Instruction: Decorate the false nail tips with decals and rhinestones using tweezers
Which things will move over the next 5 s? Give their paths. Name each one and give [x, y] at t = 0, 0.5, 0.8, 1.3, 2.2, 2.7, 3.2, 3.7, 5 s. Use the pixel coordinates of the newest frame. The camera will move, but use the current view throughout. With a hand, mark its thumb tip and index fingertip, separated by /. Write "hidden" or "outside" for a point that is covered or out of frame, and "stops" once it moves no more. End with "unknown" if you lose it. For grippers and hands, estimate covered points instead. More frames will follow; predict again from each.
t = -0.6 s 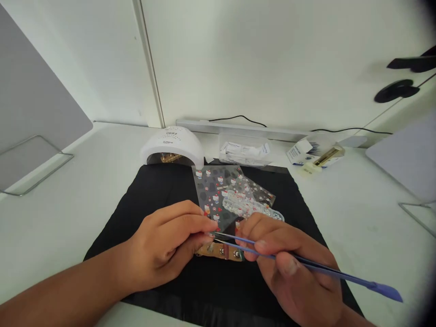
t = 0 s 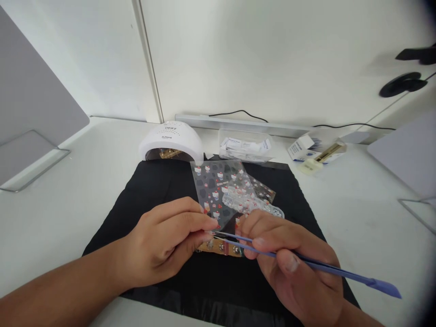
blue tweezers: [303, 262] [304, 260] [304, 261] [302, 258] [307, 251] [295, 226] [292, 221] [277, 217] [293, 219]
clear cartoon decal sheet: [217, 190] [216, 190] [217, 190] [216, 190] [222, 192] [221, 203] stops
small white decal: hidden hidden hidden hidden [217, 229] [220, 205] hidden hidden hidden
left hand: [206, 229]/[215, 224] [206, 228]/[217, 227] [206, 228]/[217, 227] [207, 230]/[216, 225] [204, 232]/[217, 210] [169, 169]/[165, 164] unknown
right hand: [281, 251]/[254, 249] [280, 249]/[253, 248] [279, 250]/[253, 252] [277, 245]/[254, 241] [284, 231]/[264, 231] [260, 204]/[249, 206] [258, 203]/[242, 202] [254, 203]/[237, 203] [258, 201]/[244, 199]

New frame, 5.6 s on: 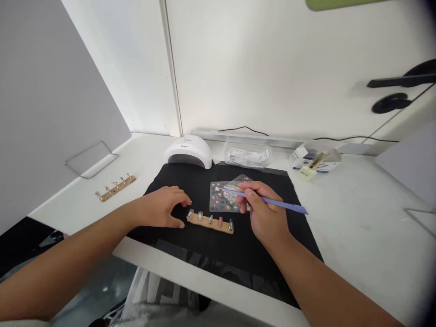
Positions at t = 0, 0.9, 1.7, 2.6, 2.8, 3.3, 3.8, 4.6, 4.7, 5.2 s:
blue tweezers: [266, 201] [252, 199] [266, 192] [252, 204] [252, 206] [251, 207] [248, 204] stops
cardboard strip with nail tips: [211, 223] [211, 223] [213, 222] [205, 213] stops
small white decal: hidden [211, 195] [226, 187] [209, 203] [208, 205] [206, 207] stops
left hand: [183, 224]/[189, 209] [190, 223]/[201, 212] [190, 234]/[190, 221] [192, 217]/[203, 202] [199, 223]/[211, 207] [204, 214]/[210, 213] [206, 218]/[208, 210] [200, 216]/[203, 213] [200, 217]/[204, 214] [200, 218]/[206, 216]
right hand: [244, 187]/[236, 187] [236, 192]/[232, 191] [248, 184]/[244, 184] [233, 198]/[226, 197] [233, 201]/[224, 200] [229, 203]/[221, 201] stops

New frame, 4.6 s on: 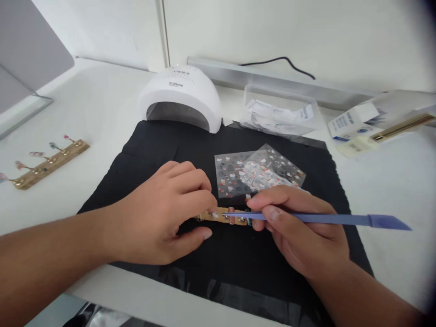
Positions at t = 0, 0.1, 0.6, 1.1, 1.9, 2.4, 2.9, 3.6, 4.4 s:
blue tweezers: [313, 218] [313, 218] [312, 216] [313, 211] [311, 211] [305, 211] [306, 210] [306, 211] [312, 212]
left hand: [204, 222]/[210, 216] [204, 224]/[211, 218] [204, 226]/[215, 221] [203, 223]/[210, 219] [186, 220]/[201, 204] [172, 214]/[181, 210] [177, 207]/[179, 216] [180, 211]/[177, 213] [177, 211]/[171, 216]
right hand: [258, 203]/[250, 205] [258, 203]/[250, 205] [258, 202]/[250, 204] [260, 197]/[254, 197] [260, 198]/[256, 199] [259, 195]/[254, 195] [259, 194]/[254, 194] [260, 193]/[256, 194] [260, 198]/[255, 197]

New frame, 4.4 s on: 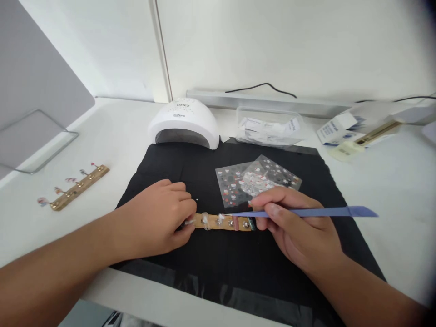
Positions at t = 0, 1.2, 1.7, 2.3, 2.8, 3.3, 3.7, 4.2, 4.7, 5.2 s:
blue tweezers: [300, 213] [302, 211] [306, 209] [306, 202] [305, 201] [304, 202] [303, 203] [303, 203] [310, 224] [355, 262]
small white decal: [221, 217] [224, 216] [226, 213] [232, 207] [231, 207] [230, 209] [228, 210] [229, 211] [219, 219] [224, 213]
left hand: [188, 222]/[183, 226] [191, 218]/[184, 223] [198, 220]/[220, 215] [202, 216]/[216, 212] [206, 215]/[213, 214] [206, 215]/[213, 211] [207, 215]/[213, 207] [209, 216]/[215, 206] [205, 229]/[211, 198] [188, 231]/[200, 212]
right hand: [258, 204]/[252, 203] [260, 205]/[254, 204] [262, 200]/[258, 201] [269, 194]/[265, 193] [266, 192]/[263, 192] [264, 193]/[259, 194] [263, 195]/[258, 196] [265, 196]/[259, 197] [262, 211]/[255, 209] [290, 215]/[285, 214]

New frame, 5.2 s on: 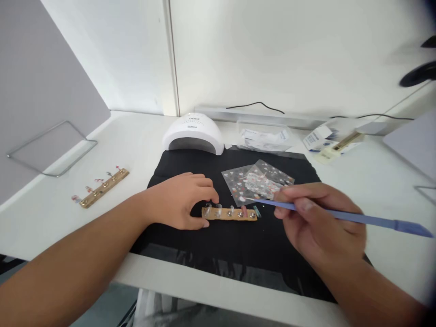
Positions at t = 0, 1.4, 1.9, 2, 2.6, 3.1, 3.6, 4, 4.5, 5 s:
blue tweezers: [334, 214] [262, 196] [255, 193] [255, 193] [257, 190] [258, 190] [256, 190] [258, 191] stops
cardboard strip with nail tips: [230, 214] [225, 213] [225, 212] [225, 212] [224, 211] stops
small white decal: [242, 198] [207, 212] stops
left hand: [206, 221]/[216, 205] [199, 227]/[196, 216] [198, 229]/[195, 219] [198, 229]/[194, 219] [196, 227]/[194, 216] [197, 226]/[194, 216] [197, 224]/[194, 215] [196, 226]/[193, 216] [197, 224]/[194, 215] [206, 209]/[204, 211]
right hand: [291, 194]/[288, 191] [234, 195]/[230, 204] [230, 193]/[226, 202] [230, 193]/[225, 200] stops

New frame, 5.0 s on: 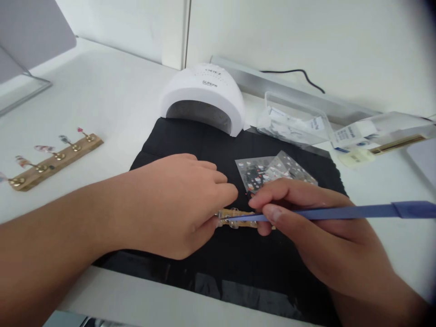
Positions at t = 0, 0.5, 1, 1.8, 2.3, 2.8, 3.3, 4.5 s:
blue tweezers: [328, 213] [330, 214] [330, 213] [427, 206] outside [435, 194] outside outside
cardboard strip with nail tips: [236, 218] [236, 217] [236, 218] [249, 217] stops
left hand: [214, 214]/[209, 217] [212, 218]/[209, 216] [209, 213]/[215, 214] [219, 213]/[218, 226] [214, 213]/[220, 221] [207, 217]/[215, 217] [201, 212]/[219, 219] [220, 181]/[206, 188]
right hand: [259, 201]/[250, 208] [257, 202]/[251, 212] [260, 203]/[253, 209] [386, 180]/[368, 186] [406, 178]/[400, 180] [385, 170]/[379, 173] [382, 170]/[374, 171] [386, 164]/[388, 169]

